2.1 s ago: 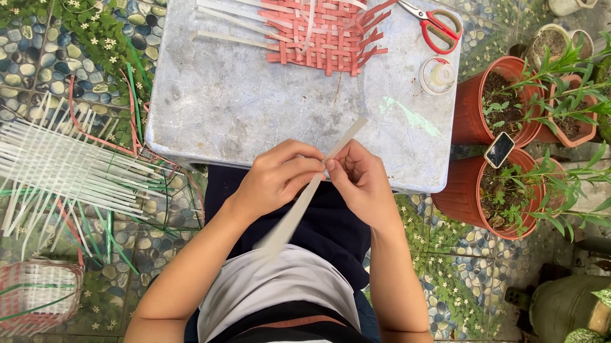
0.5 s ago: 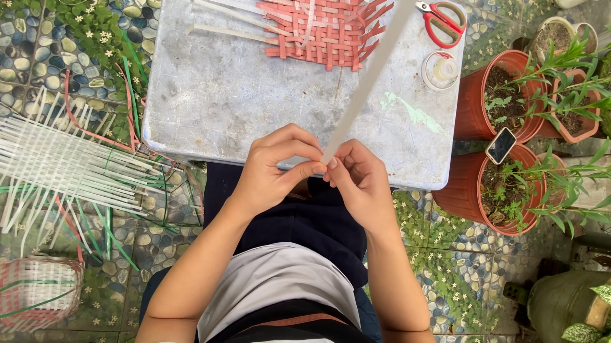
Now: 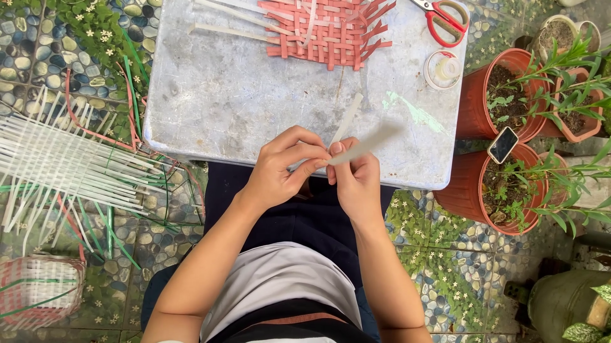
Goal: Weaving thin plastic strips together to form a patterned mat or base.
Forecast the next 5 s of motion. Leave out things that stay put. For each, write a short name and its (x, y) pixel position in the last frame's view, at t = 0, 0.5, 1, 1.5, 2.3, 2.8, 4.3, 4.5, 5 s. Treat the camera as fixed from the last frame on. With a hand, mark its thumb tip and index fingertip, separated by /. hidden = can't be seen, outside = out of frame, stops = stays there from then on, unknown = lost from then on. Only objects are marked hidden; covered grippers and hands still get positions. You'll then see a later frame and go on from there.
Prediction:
translucent white plastic strips: (330, 160) (330, 153) (338, 162) (359, 188) (348, 182) (345, 184) (348, 180) stops
left hand: (326, 157)/(329, 161) (329, 157)/(323, 151) (334, 169)/(330, 159) (358, 188)/(343, 190) (349, 186)/(338, 185) (351, 189)/(339, 187) (341, 194)/(336, 200) (339, 192)/(332, 197) (347, 197)/(337, 173)
right hand: (339, 143)/(330, 166) (336, 150)/(329, 167) (346, 158)/(338, 173) (370, 193)/(363, 186) (355, 172)/(354, 180) (377, 185)/(352, 176) (350, 178)/(348, 183) (347, 176)/(347, 181) (369, 166)/(362, 174)

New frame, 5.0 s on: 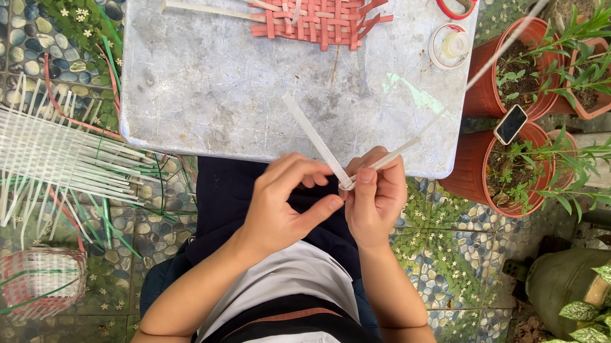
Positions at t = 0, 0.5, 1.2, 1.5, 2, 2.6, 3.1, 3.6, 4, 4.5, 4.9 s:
translucent white plastic strips: (347, 183) (330, 168) (330, 166) (329, 160) (336, 164) (341, 177) (341, 169) (342, 158) (342, 151) (351, 141) (344, 143)
left hand: (344, 201)/(334, 174) (339, 171)/(332, 168) (336, 164)/(317, 179) (332, 158)/(319, 174) (341, 162)/(328, 177) (344, 178)/(334, 190) (345, 170)/(332, 182) (351, 166)/(342, 173) (340, 148)/(345, 160) (342, 158)/(344, 137) (341, 157)/(348, 157)
right hand: (369, 167)/(362, 174) (347, 169)/(342, 164) (340, 171)/(343, 173) (338, 170)/(340, 169) (361, 158)/(356, 157) (361, 182)/(359, 173) (356, 167)/(352, 164) (351, 164)/(348, 163) (349, 156)/(353, 144) (357, 146)/(361, 145) (352, 148)/(354, 144)

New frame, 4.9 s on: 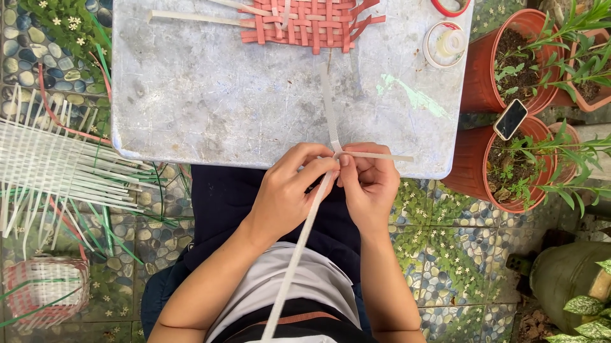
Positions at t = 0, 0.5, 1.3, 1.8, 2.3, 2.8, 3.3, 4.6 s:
translucent white plastic strips: (337, 152) (333, 149) (328, 158) (329, 157) (329, 157) (339, 155) (330, 160) (318, 161)
left hand: (334, 167)/(341, 167) (323, 156)/(325, 155) (317, 161)/(331, 164) (317, 158)/(328, 161) (319, 163)/(318, 159) (315, 167)/(325, 159) (311, 168)/(325, 168) (315, 162)/(315, 157)
right hand: (346, 156)/(348, 152) (343, 156)/(347, 138) (332, 161)/(327, 164) (328, 161)/(325, 161) (331, 161)/(332, 157) (340, 160)/(340, 157) (332, 160)/(333, 159) (324, 166)/(332, 153)

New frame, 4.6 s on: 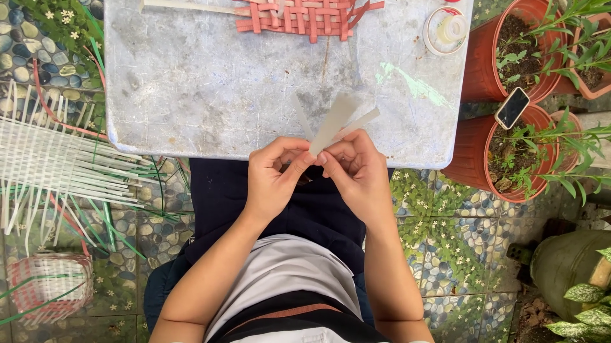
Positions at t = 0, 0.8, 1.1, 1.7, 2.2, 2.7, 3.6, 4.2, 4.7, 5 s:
translucent white plastic strips: (316, 151) (318, 148) (324, 145) (326, 144) (331, 152) (329, 154) (326, 155) (321, 153) (328, 147) (326, 147)
left hand: (313, 152)/(313, 147) (308, 155)/(315, 147) (312, 157)/(322, 148) (313, 165)/(328, 161) (320, 171)/(334, 164) (318, 164)/(324, 164) (324, 162)/(333, 154) (320, 159)/(323, 155) (325, 154)/(330, 149) (327, 154)/(321, 151)
right hand: (323, 157)/(330, 143) (321, 154)/(318, 138) (327, 150)/(324, 137) (335, 150)/(329, 144) (335, 160)/(333, 153) (330, 159)/(332, 155) (325, 164)/(325, 161) (325, 163)/(318, 164) (340, 145)/(328, 164) (337, 142)/(329, 161)

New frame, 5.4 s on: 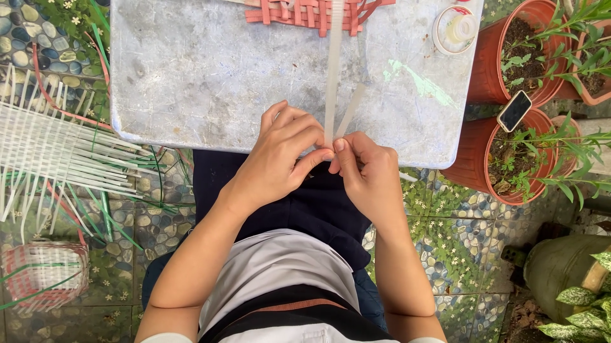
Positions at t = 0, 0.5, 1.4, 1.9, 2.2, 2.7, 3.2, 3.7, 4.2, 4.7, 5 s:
translucent white plastic strips: (330, 145) (328, 150) (335, 139) (345, 144) (344, 147) (346, 152) (348, 149) (344, 141) (343, 132) stops
left hand: (333, 153)/(321, 153) (328, 146)/(317, 151) (330, 135)/(322, 144) (343, 143)/(340, 144) (345, 148)/(342, 145) (346, 154)/(347, 150) (340, 143)/(344, 148) (342, 141)/(341, 141) (340, 129)/(345, 131) (351, 138)/(332, 144) (349, 136)/(337, 141)
right hand: (342, 141)/(334, 163) (349, 142)/(345, 163) (375, 171)/(365, 172) (354, 150)/(353, 138) (363, 144)/(355, 139) (364, 138)/(355, 132) (358, 142)/(355, 149) (348, 146)/(349, 144) (340, 141)/(344, 136) (354, 142)/(348, 131) (351, 140)/(347, 131)

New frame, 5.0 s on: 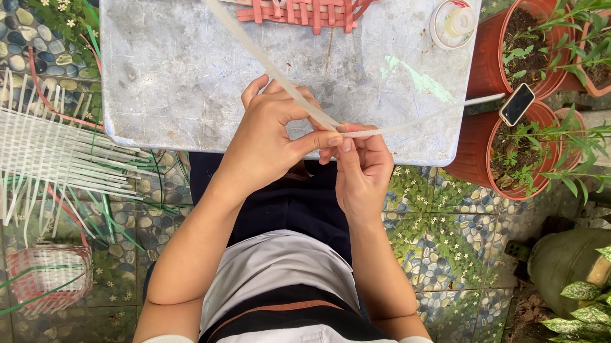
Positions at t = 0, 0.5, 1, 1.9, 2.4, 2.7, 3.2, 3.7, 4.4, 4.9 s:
translucent white plastic strips: (341, 133) (338, 130) (340, 128) (338, 129) (335, 134) (339, 135) (339, 128) (340, 129) (326, 133) (314, 125)
left hand: (343, 137)/(332, 142) (341, 135)/(343, 128) (349, 133)/(341, 138) (343, 131)/(319, 106) (339, 135)/(331, 137) (330, 145)/(334, 142) (334, 148)/(332, 112) (329, 128)/(336, 124) (325, 129)/(323, 139) (317, 119)/(317, 127)
right hand: (346, 141)/(343, 131) (343, 138)/(340, 136) (342, 134)/(338, 137) (352, 132)/(329, 146) (350, 137)/(344, 132) (354, 137)/(346, 133) (356, 127)/(348, 123) (347, 128)/(342, 117) (348, 129)/(339, 123) (365, 120)/(429, 96)

